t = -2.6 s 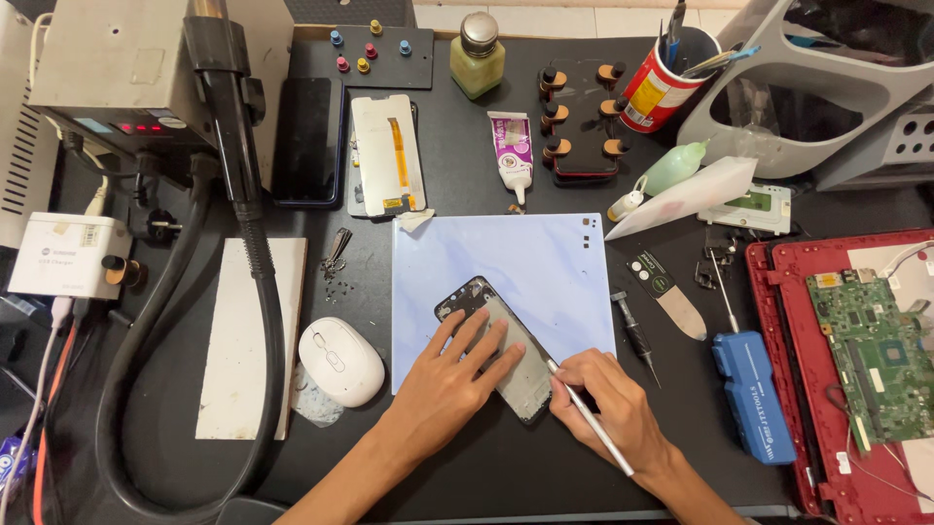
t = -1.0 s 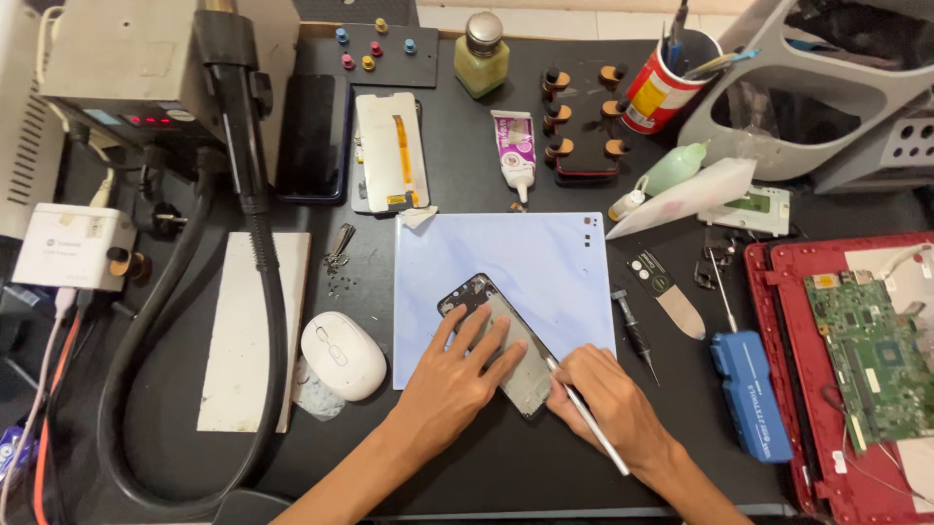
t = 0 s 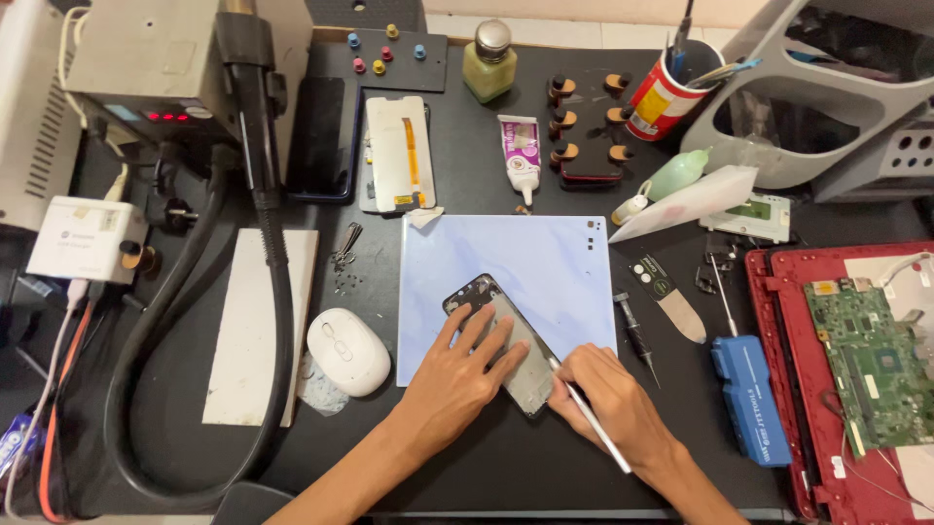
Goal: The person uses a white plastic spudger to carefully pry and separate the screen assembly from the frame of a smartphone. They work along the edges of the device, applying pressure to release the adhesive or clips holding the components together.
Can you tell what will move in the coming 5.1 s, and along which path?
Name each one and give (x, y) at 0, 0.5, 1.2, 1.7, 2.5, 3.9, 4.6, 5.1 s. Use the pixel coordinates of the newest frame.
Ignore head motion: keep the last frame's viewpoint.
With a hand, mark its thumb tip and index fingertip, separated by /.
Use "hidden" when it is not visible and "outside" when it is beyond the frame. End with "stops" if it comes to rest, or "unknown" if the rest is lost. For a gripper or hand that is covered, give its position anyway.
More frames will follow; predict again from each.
slim white-silver pry tool: (582, 407) (599, 399) (586, 396) (588, 400) (580, 388) (568, 387) (576, 382) (592, 412)
right hand: (550, 386)/(566, 383) (566, 378)/(575, 364) (559, 378)/(562, 362) (558, 382)/(564, 368) (555, 372)/(557, 356) (543, 370)/(548, 352) (553, 366)/(557, 350) (559, 387)/(567, 374)

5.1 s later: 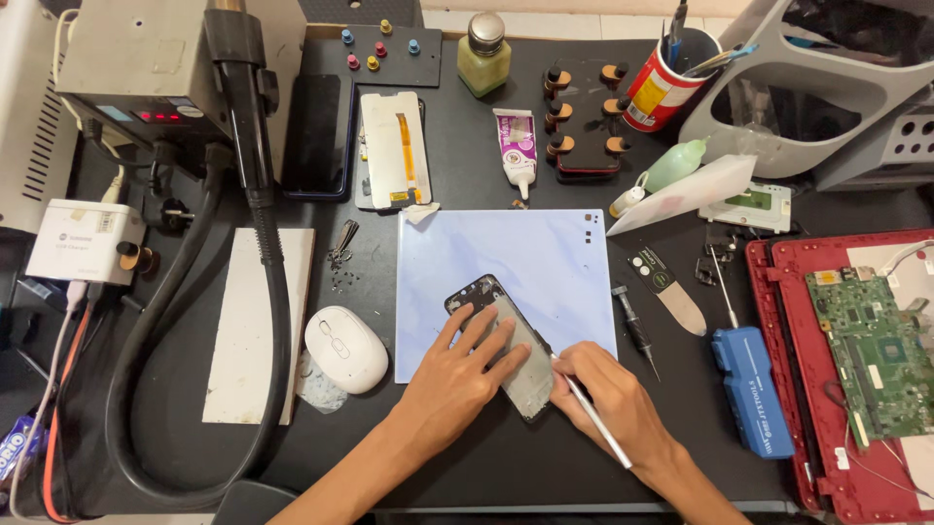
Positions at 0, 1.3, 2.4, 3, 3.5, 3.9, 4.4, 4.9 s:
slim white-silver pry tool: (588, 405) (587, 417) (595, 426) (561, 382) (557, 377) (554, 363) (555, 369) (568, 387)
right hand: (555, 381)/(562, 368) (560, 391)/(566, 378) (563, 397)/(574, 389) (536, 360)/(541, 348) (530, 353)/(537, 339) (524, 338)/(531, 329) (527, 347)/(534, 335) (538, 364)/(546, 353)

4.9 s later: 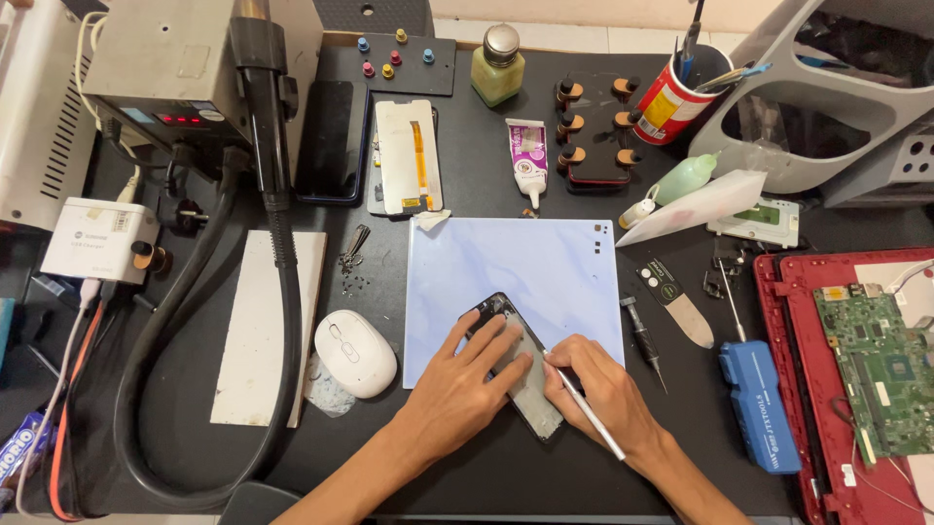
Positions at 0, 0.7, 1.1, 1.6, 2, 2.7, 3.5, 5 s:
black phone frame with gray metal plate: (515, 366) (518, 368) (517, 367) (518, 368) (518, 369) (518, 369) (518, 370) (539, 383)
slim white-silver pry tool: (576, 397) (578, 399) (576, 398) (574, 395) (570, 391) (564, 384) (567, 391) (594, 350)
left hand: (504, 387)/(524, 355) (506, 389)/(526, 356) (507, 393)/(526, 354) (507, 391)/(527, 356) (504, 389)/(525, 356) (502, 390)/(523, 356) (502, 389)/(524, 356) (523, 400)/(549, 374)
right hand: (547, 373)/(555, 362) (549, 373)/(557, 364) (547, 371)/(555, 362) (547, 370)/(554, 359) (544, 368)/(550, 355) (538, 362)/(546, 350) (540, 365)/(548, 354) (549, 342)/(547, 322)

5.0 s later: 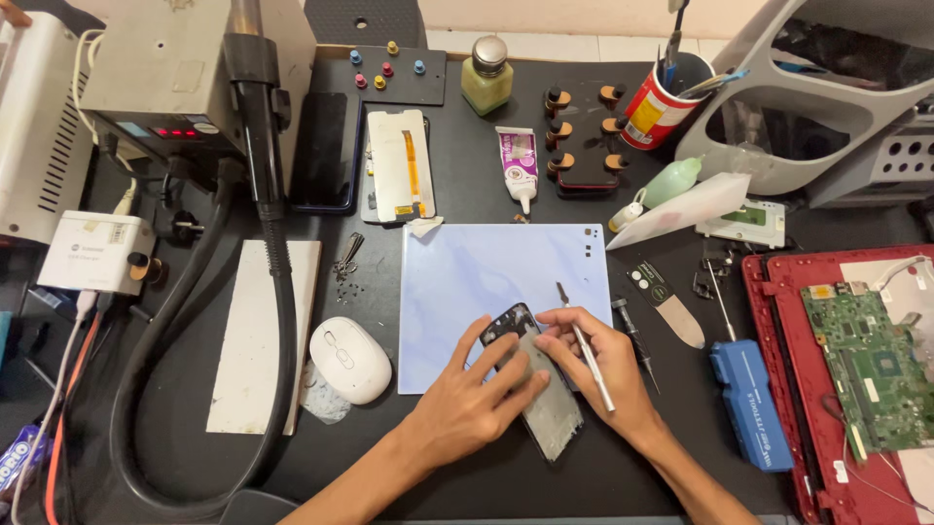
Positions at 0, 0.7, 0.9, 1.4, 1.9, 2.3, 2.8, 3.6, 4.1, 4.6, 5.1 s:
black phone frame with gray metal plate: (531, 382) (544, 393) (545, 393) (549, 402) (556, 410) (553, 406) (552, 405) (555, 403) (555, 401) (552, 400) (562, 426)
slim white-silver pry tool: (585, 349) (573, 361) (577, 361) (591, 354) (662, 307) (670, 309) (614, 358) (584, 365) (585, 365) (598, 364) (656, 314)
left hand: (516, 400)/(541, 373) (529, 411)/(549, 386) (529, 411)/(550, 388) (534, 415)/(561, 393) (531, 412)/(572, 400) (526, 408)/(569, 398) (532, 416)/(567, 396) (539, 418)/(557, 399) (539, 417)/(559, 398) (537, 415)/(567, 393) (530, 420)/(576, 417)
right hand: (541, 342)/(539, 322) (551, 348)/(558, 339) (553, 347)/(562, 339) (564, 339)/(573, 333) (635, 291)/(647, 288) (644, 291)/(648, 278) (563, 351)/(560, 337) (561, 356)/(569, 342) (558, 354)/(569, 345) (569, 346)/(577, 339) (629, 289)/(642, 296)

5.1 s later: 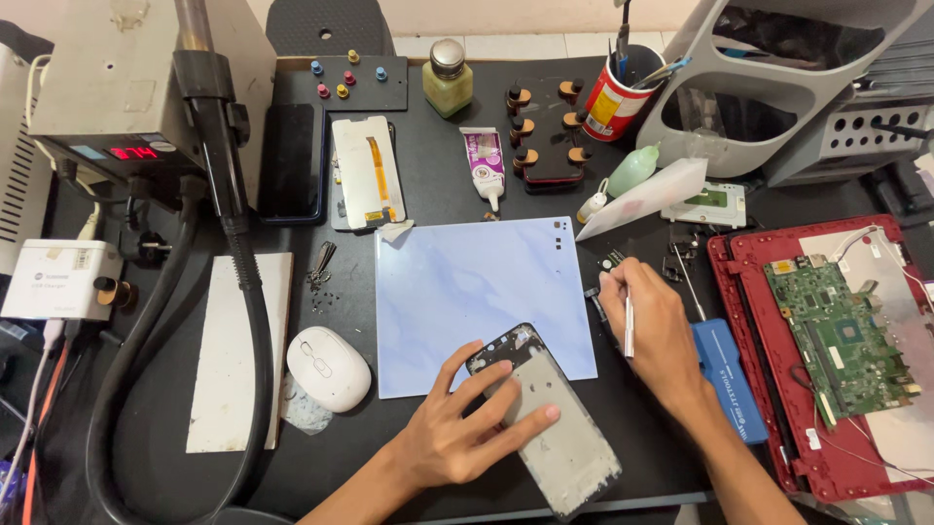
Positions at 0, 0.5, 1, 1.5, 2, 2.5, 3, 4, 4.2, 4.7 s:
black phone frame with gray metal plate: (543, 420) (543, 425) (540, 419) (532, 398) (533, 399) (537, 402) (537, 402) (536, 406) stops
slim white-silver pry tool: (629, 302) (637, 305) (618, 366) (574, 373) (567, 370) (584, 361) (592, 358) (571, 378) stops
left hand: (512, 417)/(555, 410) (516, 416)/(555, 419) (525, 421)/(554, 413) (520, 413)/(545, 390) (522, 414)/(544, 391) (517, 412)/(549, 390) (519, 410)/(548, 391) (521, 421)/(538, 401) stops
right hand: (601, 280)/(614, 285) (598, 290)/(607, 288) (561, 372)/(560, 365) (550, 361)/(555, 350) (543, 359)/(554, 349) (556, 354)/(564, 344) (543, 354)/(548, 351) (544, 375)/(558, 361) (543, 377)/(556, 363) (547, 381)/(562, 370)

